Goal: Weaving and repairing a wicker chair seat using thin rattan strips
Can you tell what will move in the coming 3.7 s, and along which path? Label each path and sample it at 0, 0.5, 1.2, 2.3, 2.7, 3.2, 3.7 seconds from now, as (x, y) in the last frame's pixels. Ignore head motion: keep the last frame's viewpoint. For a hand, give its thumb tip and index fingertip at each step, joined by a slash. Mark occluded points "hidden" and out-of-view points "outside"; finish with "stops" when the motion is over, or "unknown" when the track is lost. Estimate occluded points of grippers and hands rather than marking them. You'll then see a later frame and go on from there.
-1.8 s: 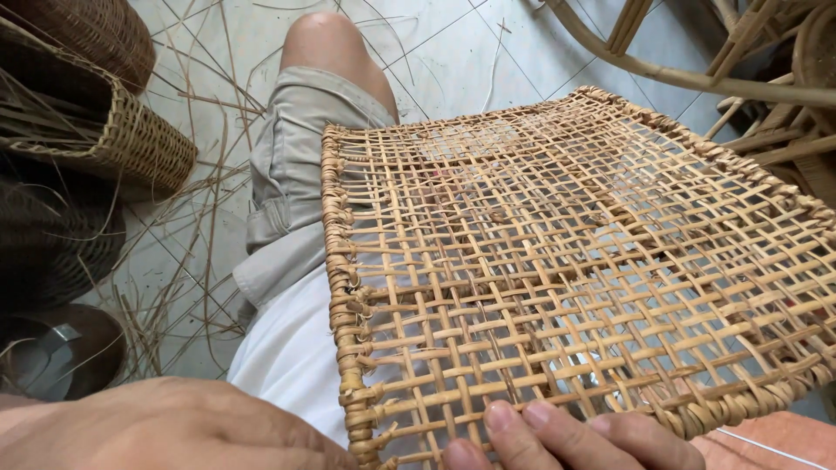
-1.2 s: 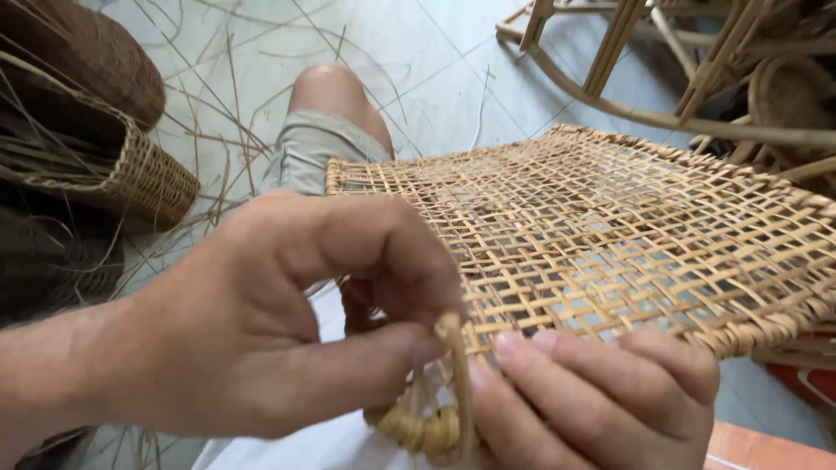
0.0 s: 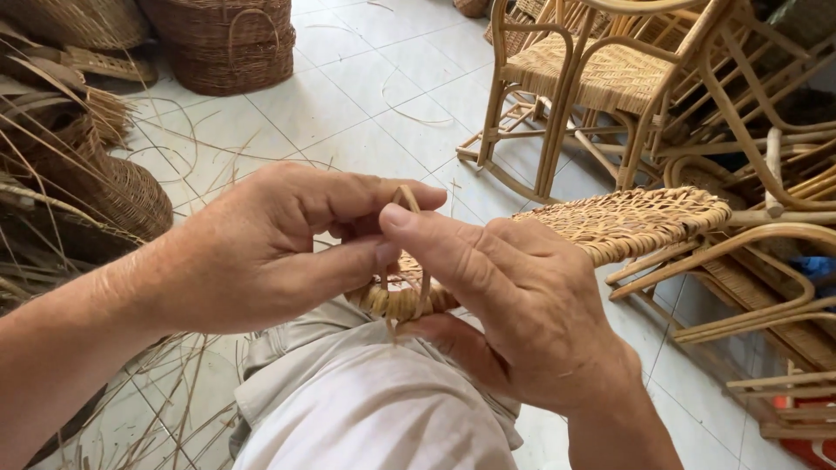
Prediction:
woven wicker seat panel: (588, 228) (592, 224) (625, 219) (608, 231) (564, 241) (501, 265) (490, 288)
short rattan binding strip: (415, 222) (412, 249) (389, 246) (386, 364) (307, 419) (337, 411) hidden
left hand: (391, 259)/(437, 223) (372, 234)/(417, 183) (404, 290)/(369, 157) (382, 458)/(375, 455) (361, 422)/(351, 419) (359, 426)/(352, 424) (365, 444)/(336, 442)
right hand: (398, 330)/(396, 229) (396, 308)/(397, 197) (409, 301)/(407, 189) (401, 316)/(390, 257) (398, 324)/(389, 301) (401, 374)/(414, 348) (445, 425)/(446, 407)

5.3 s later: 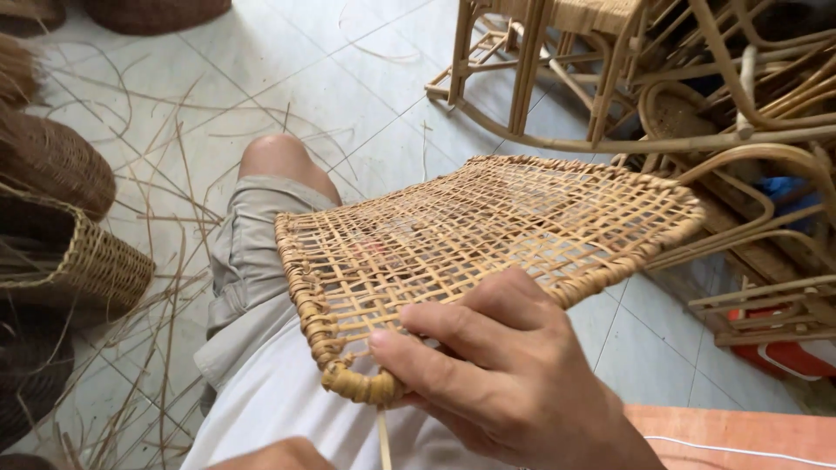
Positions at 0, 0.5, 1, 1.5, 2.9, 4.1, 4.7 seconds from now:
woven wicker seat panel: (464, 242) (514, 230) (464, 249) (504, 229) (485, 249) (490, 244) (509, 233)
short rattan binding strip: hidden (405, 350) (324, 415) (457, 385) hidden (380, 451) (447, 427)
right hand: (388, 384)/(375, 345) (386, 399)/(378, 343) (380, 414)/(400, 361) (415, 368)/(430, 358) (414, 371)/(415, 377) (435, 378)/(427, 358) (439, 372)/(430, 331)

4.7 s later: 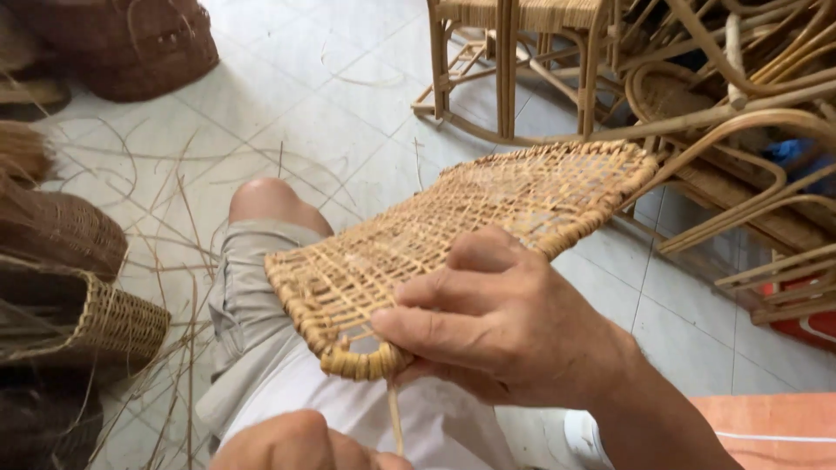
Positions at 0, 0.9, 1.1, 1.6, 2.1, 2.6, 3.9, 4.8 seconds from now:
woven wicker seat panel: (444, 228) (441, 256) (446, 252) (455, 259) (462, 236) (429, 229) (429, 244) (432, 242)
short rattan binding strip: (396, 420) (383, 371) (390, 374) (408, 386) (365, 367) (340, 420) (377, 398) (372, 394)
left hand: (344, 442)/outside (353, 339)/(352, 321) (358, 351)/(361, 332) (381, 372)/(383, 360) (319, 342)/(317, 325) (315, 447)/(321, 445) (322, 407)/(336, 388) (306, 398)/(326, 391)
right hand: (390, 370)/(377, 331) (405, 448)/(439, 392) (415, 452)/(461, 383) (563, 348)/(512, 300) (512, 437)/(576, 346) (374, 329)/(370, 312) (416, 389)/(400, 372) (436, 388)/(398, 375)

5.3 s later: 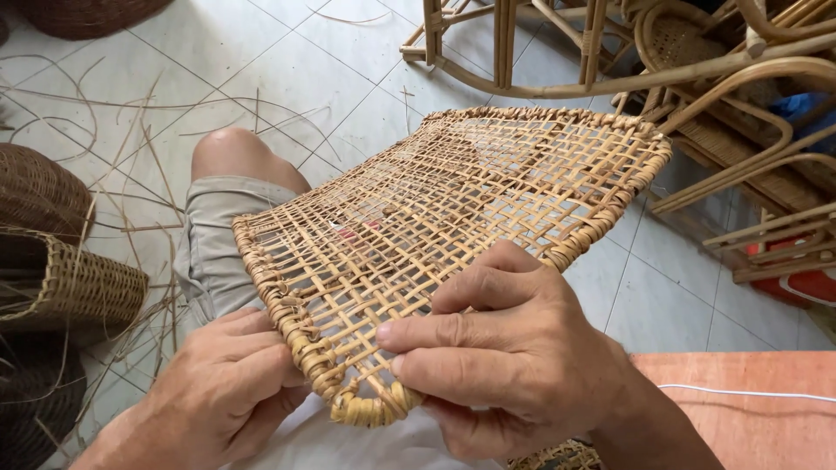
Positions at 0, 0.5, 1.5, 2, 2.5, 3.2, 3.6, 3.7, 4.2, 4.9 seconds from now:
woven wicker seat panel: (431, 222) (418, 226) (400, 259) (399, 247) (385, 239) (377, 231) (376, 227) (376, 224) (386, 231) (414, 237)
short rattan binding strip: (372, 383) hidden hidden hidden hidden hidden hidden hidden hidden (346, 373)
left hand: (301, 383)/(319, 381) (270, 388)/(268, 398) (265, 401)/(250, 400) (269, 402)/(250, 403) (295, 397)/(326, 372) outside unknown
right hand: (423, 385)/(399, 376) (365, 400)/(355, 381) (365, 419)/(359, 417) (345, 425)/(329, 414) (332, 401)/(299, 409) (318, 387)/(282, 398) (319, 376)/(267, 371) (318, 378)/(265, 369) (309, 399)/(273, 379) (395, 432)/(404, 389)

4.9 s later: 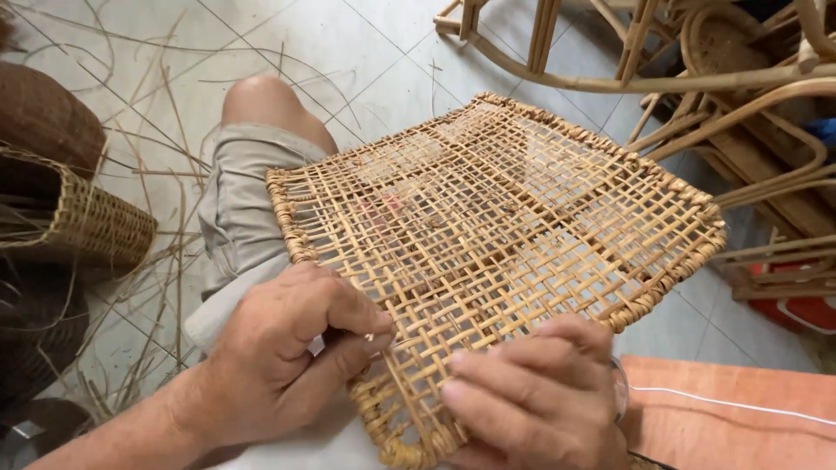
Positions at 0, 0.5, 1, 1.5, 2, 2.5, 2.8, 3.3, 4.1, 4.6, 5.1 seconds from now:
woven wicker seat panel: (477, 235) (476, 226) (467, 153) (334, 137) (338, 122) (331, 127) (327, 141) (349, 121) (393, 175) (372, 149) (365, 150)
short rattan binding strip: (396, 372) (435, 384) (429, 376) hidden hidden hidden hidden hidden hidden hidden hidden
long thin rattan strip: hidden hidden hidden hidden hidden hidden hidden hidden outside outside (73, 109)
left hand: (372, 346)/(373, 337) (411, 370)/(414, 363) (431, 364)/(428, 361) (405, 255)/(404, 247) (399, 264)/(402, 259) (402, 272)/(405, 263) (307, 217)/(304, 203) (228, 190)/(189, 153) outside (93, 212)/(109, 214) (179, 375)/(188, 365)
right hand: (437, 436)/(450, 393) (656, 304)/(629, 264) (603, 255)/(597, 188) (465, 156)/(452, 120) (505, 155)/(520, 121) (416, 269)/(413, 271) (409, 271)/(410, 275) (446, 269)/(439, 273) (512, 286)/(513, 289) (485, 259)/(479, 258) (468, 265)/(462, 267)

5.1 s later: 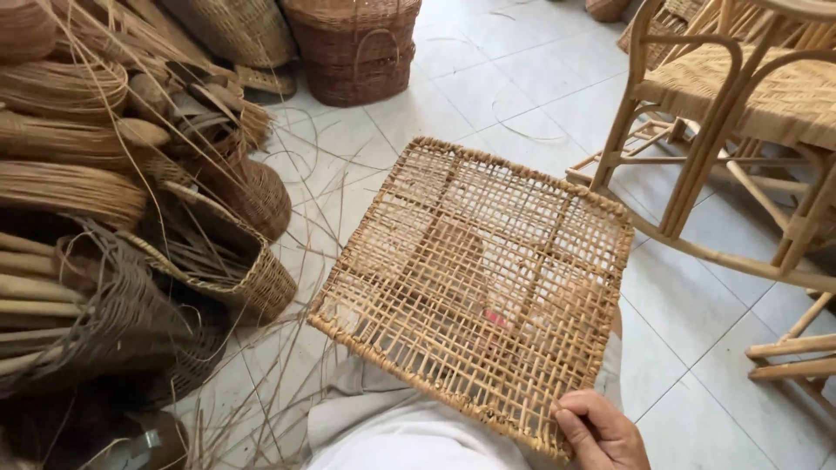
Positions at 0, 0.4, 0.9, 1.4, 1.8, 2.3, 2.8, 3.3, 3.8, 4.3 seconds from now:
woven wicker seat panel: (481, 281) (483, 293) (478, 293) (466, 285) (463, 288) (464, 288) (471, 296) (491, 297) (484, 297) (477, 295)
short rattan binding strip: hidden hidden hidden (522, 423) (520, 427) (524, 429) (539, 427) (545, 442) (550, 433) (535, 437)
long thin rattan strip: (296, 223) (420, 268) (511, 367) (514, 364) (511, 351) (515, 370) (530, 384) (533, 403) stops
left hand: (265, 434)/(274, 426) (365, 346)/(382, 319) (509, 419)/(510, 404) (498, 403)/(494, 406) (496, 407)/(500, 393) (493, 417)/(493, 411) (518, 412)/(516, 403) (523, 417)/(518, 418) (529, 424)/(513, 416) (518, 431)/(495, 426)
right hand: (561, 420)/(554, 420) (533, 438)/(537, 442) (527, 431)/(528, 434) (531, 433)/(524, 431) (530, 435)/(524, 435) (531, 441)/(526, 443) (549, 448)/(542, 450) outside/(552, 465) (567, 452)/(557, 447) (547, 453)/(543, 443)

